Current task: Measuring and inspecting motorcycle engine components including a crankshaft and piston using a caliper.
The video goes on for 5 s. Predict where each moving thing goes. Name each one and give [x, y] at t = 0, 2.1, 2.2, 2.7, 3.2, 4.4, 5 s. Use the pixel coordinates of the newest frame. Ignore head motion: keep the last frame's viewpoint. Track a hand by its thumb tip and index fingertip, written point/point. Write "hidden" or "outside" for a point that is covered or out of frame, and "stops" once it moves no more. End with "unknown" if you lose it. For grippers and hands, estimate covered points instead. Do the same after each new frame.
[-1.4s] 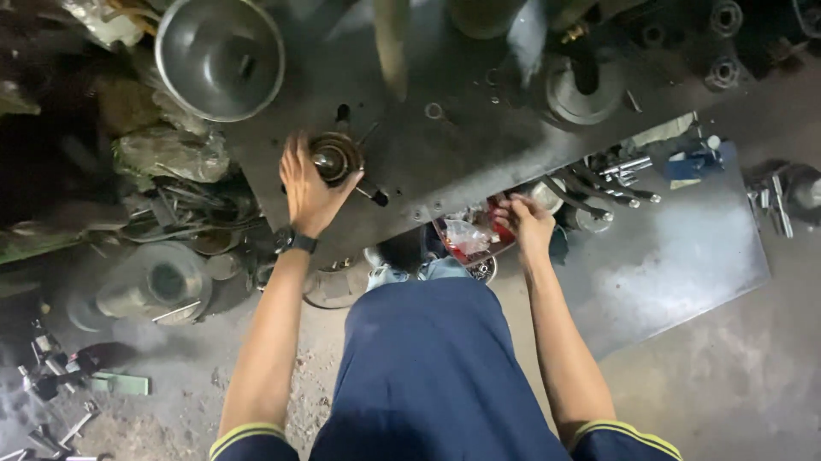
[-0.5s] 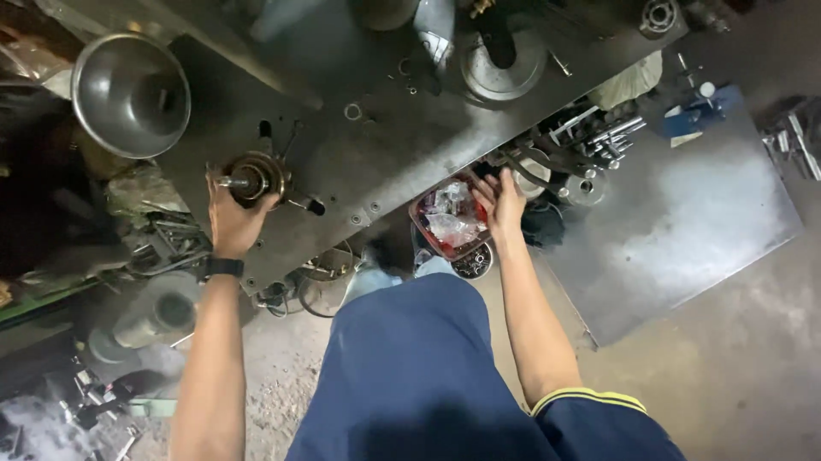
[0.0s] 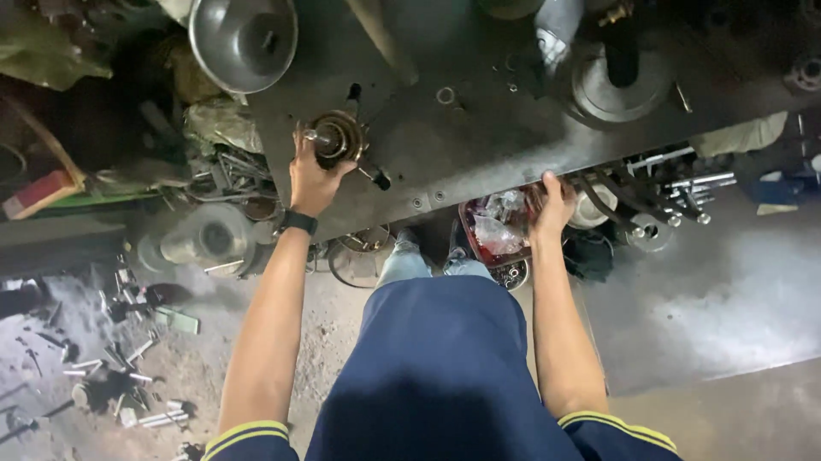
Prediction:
crankshaft with connecting rod: [335, 138] hidden hidden hidden [344, 278] stops
left hand: [357, 160]/[316, 126] [736, 148]/outside [741, 151]/outside [462, 317]/[441, 311] [358, 292]/[317, 276] [371, 281]/[329, 250] [372, 282]/[331, 250]

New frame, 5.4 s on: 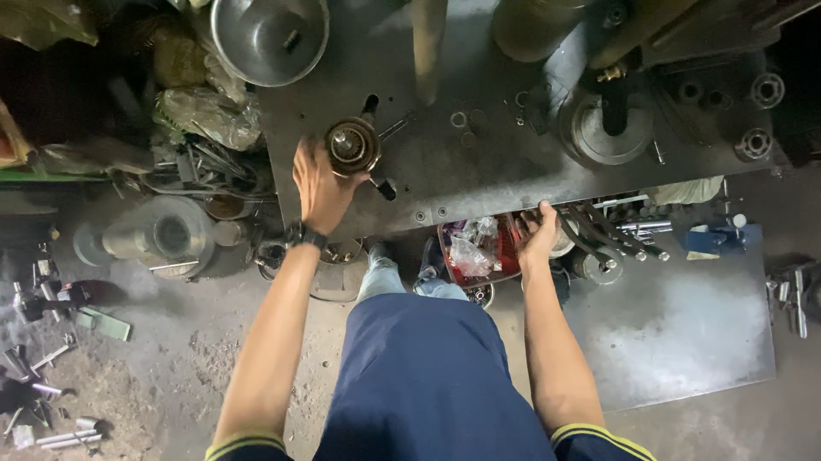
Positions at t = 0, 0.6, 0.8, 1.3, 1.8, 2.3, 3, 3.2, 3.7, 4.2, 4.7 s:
black control lever with silver tip: [585, 246] [585, 246] [584, 219] [576, 232] [577, 247] [574, 246] [579, 227] [592, 226] [586, 215] stops
left hand: [368, 179]/[323, 139] [437, 251]/[433, 237] [441, 245]/[438, 231] [452, 251]/[449, 238] [466, 258]/[460, 248] [470, 261]/[465, 251] [464, 253]/[459, 243] [471, 255]/[467, 244] [469, 254]/[466, 244] [453, 255]/[447, 245] [440, 259]/[435, 249]
right hand: [544, 205]/[543, 204] [540, 207]/[544, 208] [564, 226]/[579, 231] [591, 240]/[590, 253] [595, 253]/[595, 262] [596, 255]/[595, 256] [580, 241]/[590, 251] [598, 227]/[601, 230] [592, 213]/[592, 217] stops

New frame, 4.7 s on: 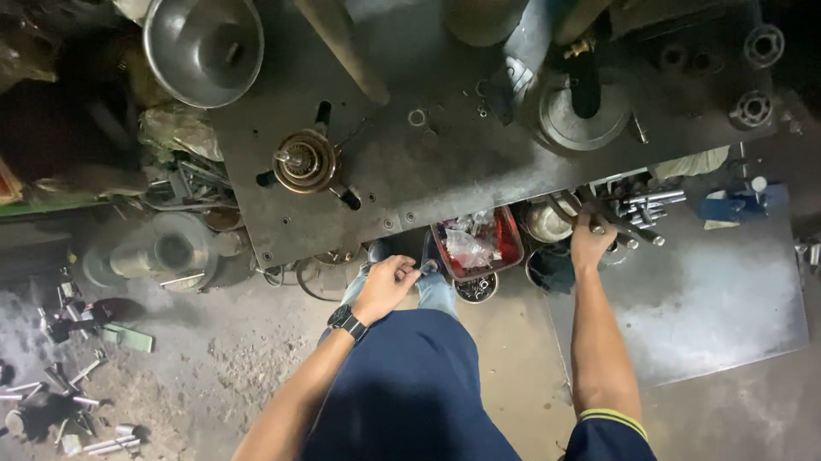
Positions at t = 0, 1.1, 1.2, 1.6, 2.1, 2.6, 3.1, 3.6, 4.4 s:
crankshaft with connecting rod: [305, 161] [306, 166] [289, 171] [258, 352] [471, 251] [491, 174] [477, 196] stops
black control lever with silver tip: [571, 218] [576, 267] stops
left hand: [418, 272]/[413, 261] [329, 150]/[315, 130] [320, 152]/[307, 128] [331, 224]/[345, 164] [411, 217]/[399, 198] [416, 226]/[408, 211] [417, 236]/[412, 221] [342, 197]/[333, 190] [323, 178]/[325, 173]
right hand: [588, 205]/[581, 216] [427, 240]/[423, 236] [431, 234]/[428, 229] [437, 213]/[439, 179] [479, 178]/[492, 171] [460, 199]/[483, 173] [526, 188]/[527, 180] [555, 210]/[572, 200] [533, 206]/[550, 200]

